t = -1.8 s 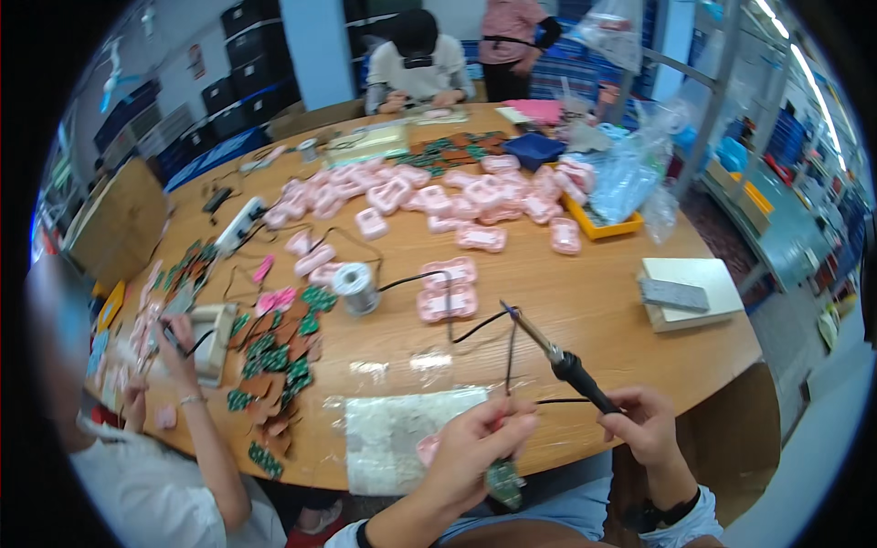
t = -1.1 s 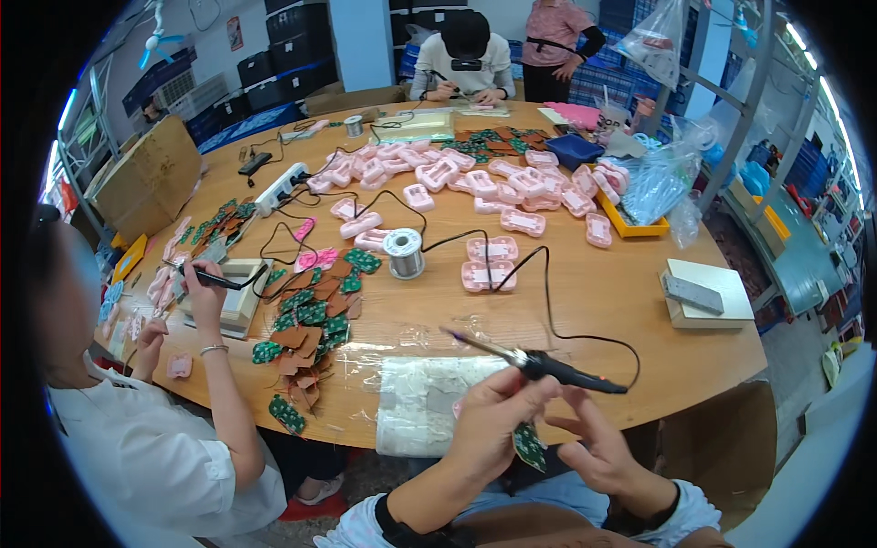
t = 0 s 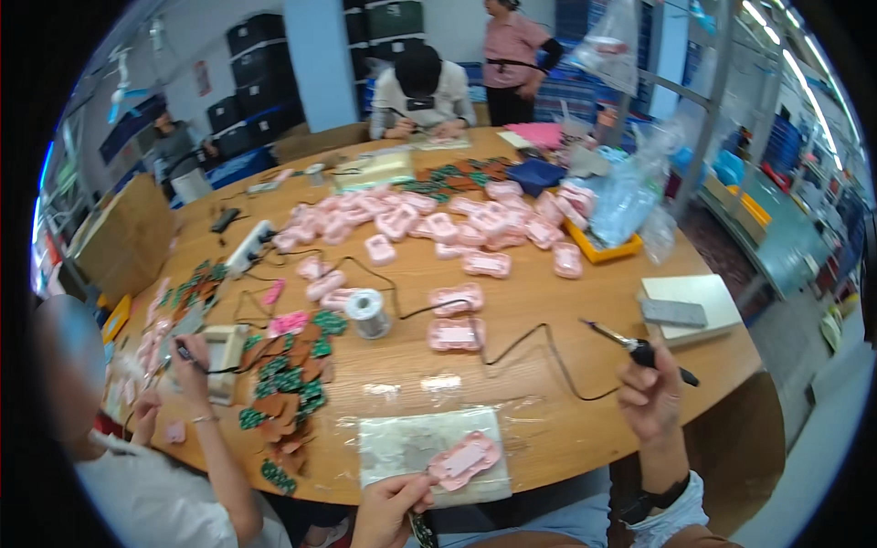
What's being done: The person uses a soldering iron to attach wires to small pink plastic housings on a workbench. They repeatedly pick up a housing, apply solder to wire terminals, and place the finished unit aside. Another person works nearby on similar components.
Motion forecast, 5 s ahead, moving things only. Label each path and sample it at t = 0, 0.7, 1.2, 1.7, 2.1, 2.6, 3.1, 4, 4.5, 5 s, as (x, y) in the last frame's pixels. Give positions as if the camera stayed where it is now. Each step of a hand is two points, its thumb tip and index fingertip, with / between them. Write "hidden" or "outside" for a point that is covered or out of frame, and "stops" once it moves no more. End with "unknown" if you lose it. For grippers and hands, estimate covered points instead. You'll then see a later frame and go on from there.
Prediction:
black soldering iron: (643, 353) (628, 382) (586, 455) (551, 472) (549, 467) (567, 447) (597, 427) (581, 393) (598, 381) (594, 381)
green and brown circuit board with wires: (422, 530) (451, 516) hidden hidden hidden hidden hidden (443, 487) stops
left hand: (426, 478)/(437, 477) (441, 483)/(442, 475) (475, 467)/(469, 461) (479, 463)/(473, 456) (477, 464)/(474, 457) (478, 466)/(473, 458) (475, 471)/(471, 464) (406, 448)/(397, 440) (360, 435)/(358, 429) (243, 317)/(245, 315)
right hand: (664, 347)/(658, 350) (646, 369)/(639, 376) (587, 466)/(605, 442) (548, 488)/(558, 464) (547, 484)/(555, 464) (569, 459)/(583, 434) (607, 413)/(605, 417) (597, 386)/(580, 388) (613, 374)/(592, 373) (600, 378)/(584, 371)

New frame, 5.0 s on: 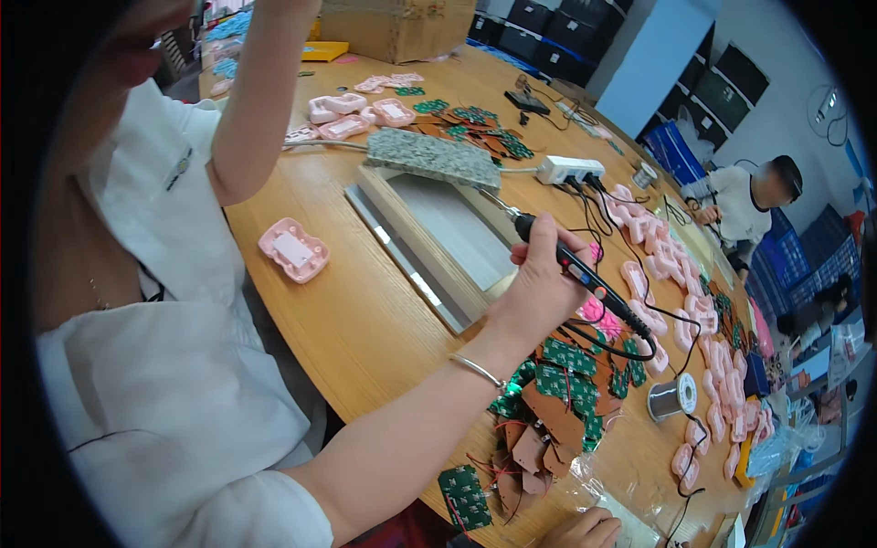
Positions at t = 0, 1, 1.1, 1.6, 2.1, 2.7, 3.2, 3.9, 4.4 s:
black soldering iron: outside outside outside (697, 535) outside outside outside outside (695, 546)
left hand: (584, 261)/(582, 258) (614, 534)/(612, 528) (615, 533)/(612, 528) (582, 512)/(583, 509) (572, 499)/(570, 496) (575, 501)/(571, 497) (592, 511)/(590, 505) (591, 512)/(590, 508) outside/(665, 529)
right hand: outside/(685, 542) outside/(687, 546) outside/(687, 545) (696, 542)/(699, 539) outside outside outside outside outside

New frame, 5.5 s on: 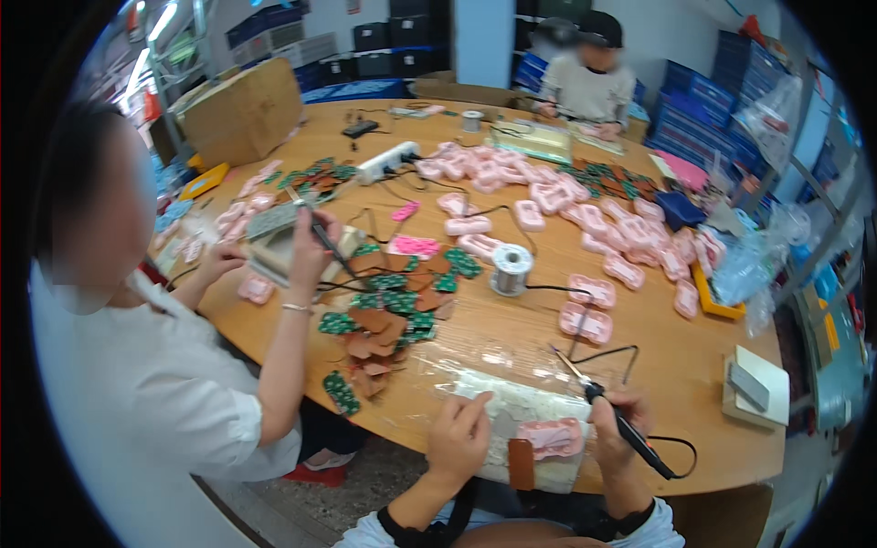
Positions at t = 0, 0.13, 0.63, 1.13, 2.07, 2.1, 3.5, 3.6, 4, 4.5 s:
black soldering iron: (599, 397) (602, 395) (607, 395) (612, 397) (618, 417) (616, 417) (650, 394) (652, 392) (647, 391) (662, 415)
left hand: (481, 414)/(489, 395) (485, 414)/(491, 395) (492, 412)/(497, 397) (500, 416)/(502, 400) (352, 277)/(348, 267) (359, 271)/(355, 262) (463, 404)/(465, 398) (463, 406)/(465, 400) (456, 402)/(459, 397) (466, 414)/(468, 397)
right hand: (593, 405)/(610, 399) (596, 404)/(613, 398) (612, 398)/(622, 400) (617, 398)/(628, 398) (608, 417)/(618, 413) (606, 418)/(615, 415) (651, 393)/(664, 390) (649, 396)/(662, 394) (645, 395)/(655, 393) (666, 416)/(675, 416)

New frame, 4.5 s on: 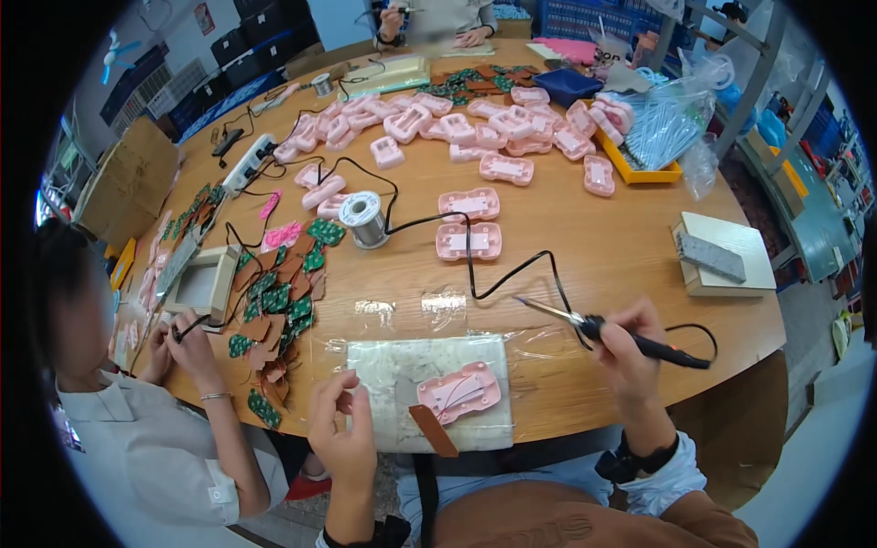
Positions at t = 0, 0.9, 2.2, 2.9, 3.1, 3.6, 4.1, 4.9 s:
black soldering iron: (596, 329) (565, 400) (583, 385) (605, 378) (609, 382) (593, 387) (611, 369) (629, 353)
pink plastic housing: (459, 392) (459, 392) (459, 392) (455, 390) (518, 261) (620, 233) stops
pink plastic housing: (469, 204) (469, 204) (469, 204) (469, 204) (469, 204) (478, 208) (450, 341) (473, 382)
left hand: (361, 394)/(353, 377) (472, 400)/(468, 397) (468, 401)/(466, 399) (465, 407)/(442, 357) (533, 315)/(493, 230) (474, 222)/(468, 194) (437, 339)/(422, 305) (336, 420)/(329, 418)
right hand: (602, 330)/(616, 325) (563, 414)/(578, 392) (582, 394)/(601, 379) (608, 380)/(624, 373) (611, 383)/(626, 377) (593, 387)/(609, 383) (616, 368)/(632, 362) (653, 355)/(648, 337)

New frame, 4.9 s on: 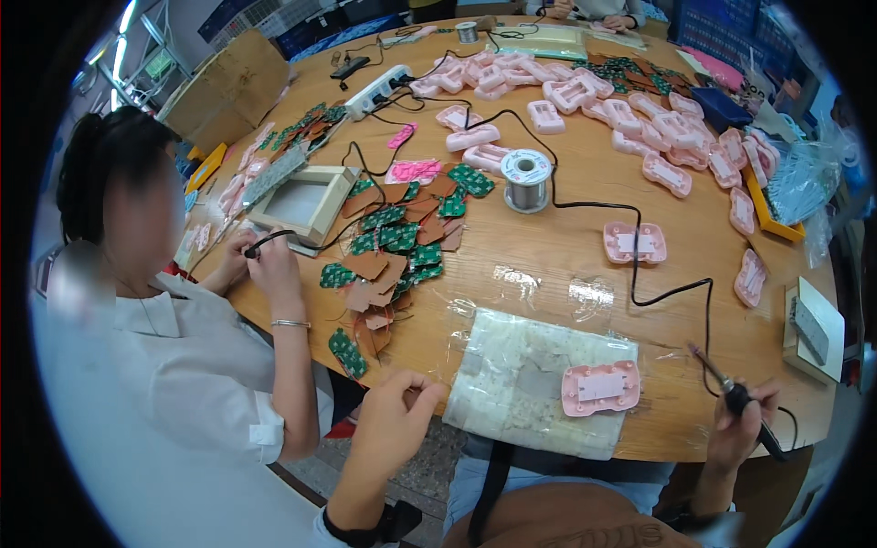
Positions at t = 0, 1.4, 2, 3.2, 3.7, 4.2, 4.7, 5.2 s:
black soldering iron: (737, 399) (693, 408) (704, 400) (695, 424) (681, 424) (690, 427) (687, 432) (711, 417)
thin piece of solder wire: hidden (637, 429) (624, 386) (622, 372) (624, 369) (625, 378) (625, 379) (589, 372)
left hand: (437, 388)/(427, 383) (586, 444)/(600, 426) (593, 413)/(600, 404) (601, 398)/(603, 386) (600, 396)/(601, 387) (600, 402)/(601, 390) (599, 406)/(603, 395) (549, 365)/(536, 332)
right hand: (758, 409)/(754, 389) (651, 443)/(670, 428) (673, 443)/(685, 421) (686, 439)/(710, 419) (670, 441)/(692, 423) (681, 445)/(704, 427) (680, 449)/(699, 434) (709, 430)/(729, 416)

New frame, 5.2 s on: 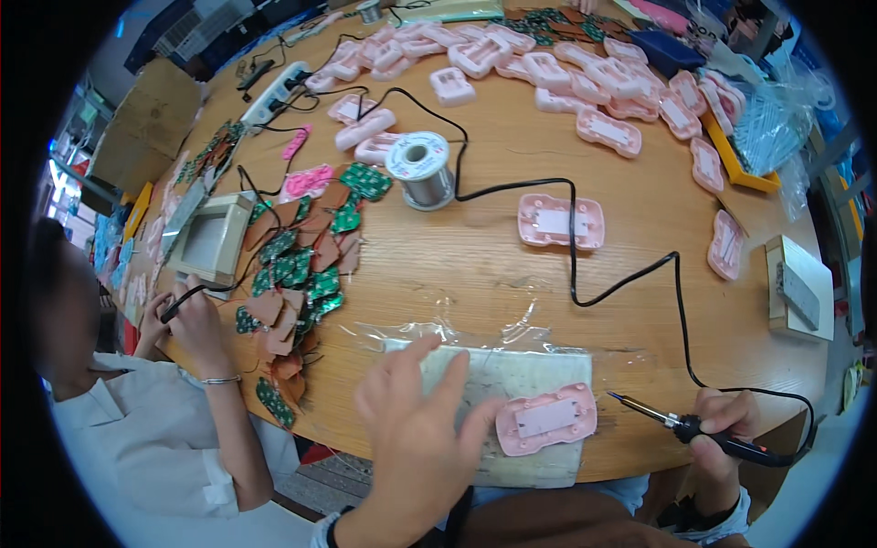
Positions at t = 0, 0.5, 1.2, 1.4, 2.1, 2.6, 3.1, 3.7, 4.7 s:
black soldering iron: (691, 429) (683, 425) (695, 366) (703, 371) (680, 414) (680, 416) (647, 425) (747, 379) (687, 448)
green and brown circuit board with wires: (366, 181) (372, 183) (535, 383) (622, 487) (608, 493) (579, 510) (552, 523) (382, 497) hidden
thin piece of solder wire: (520, 419) (463, 416) stops
left hand: (478, 399)/(455, 364) (364, 197)/(352, 196) (473, 381)/(488, 367) (560, 494)/(576, 492) (599, 489)/(606, 457) (591, 463)/(592, 449) (572, 475)/(573, 465) (422, 466)/(422, 460) (545, 439)/(547, 433)
right hand: (689, 446)/(713, 425) (684, 442)/(707, 422) (701, 411)/(694, 375) (671, 426)/(690, 388) (629, 466)/(665, 435) (620, 455)/(655, 437) (591, 475)/(617, 451) (767, 386)/(761, 359) (679, 469)/(708, 441)

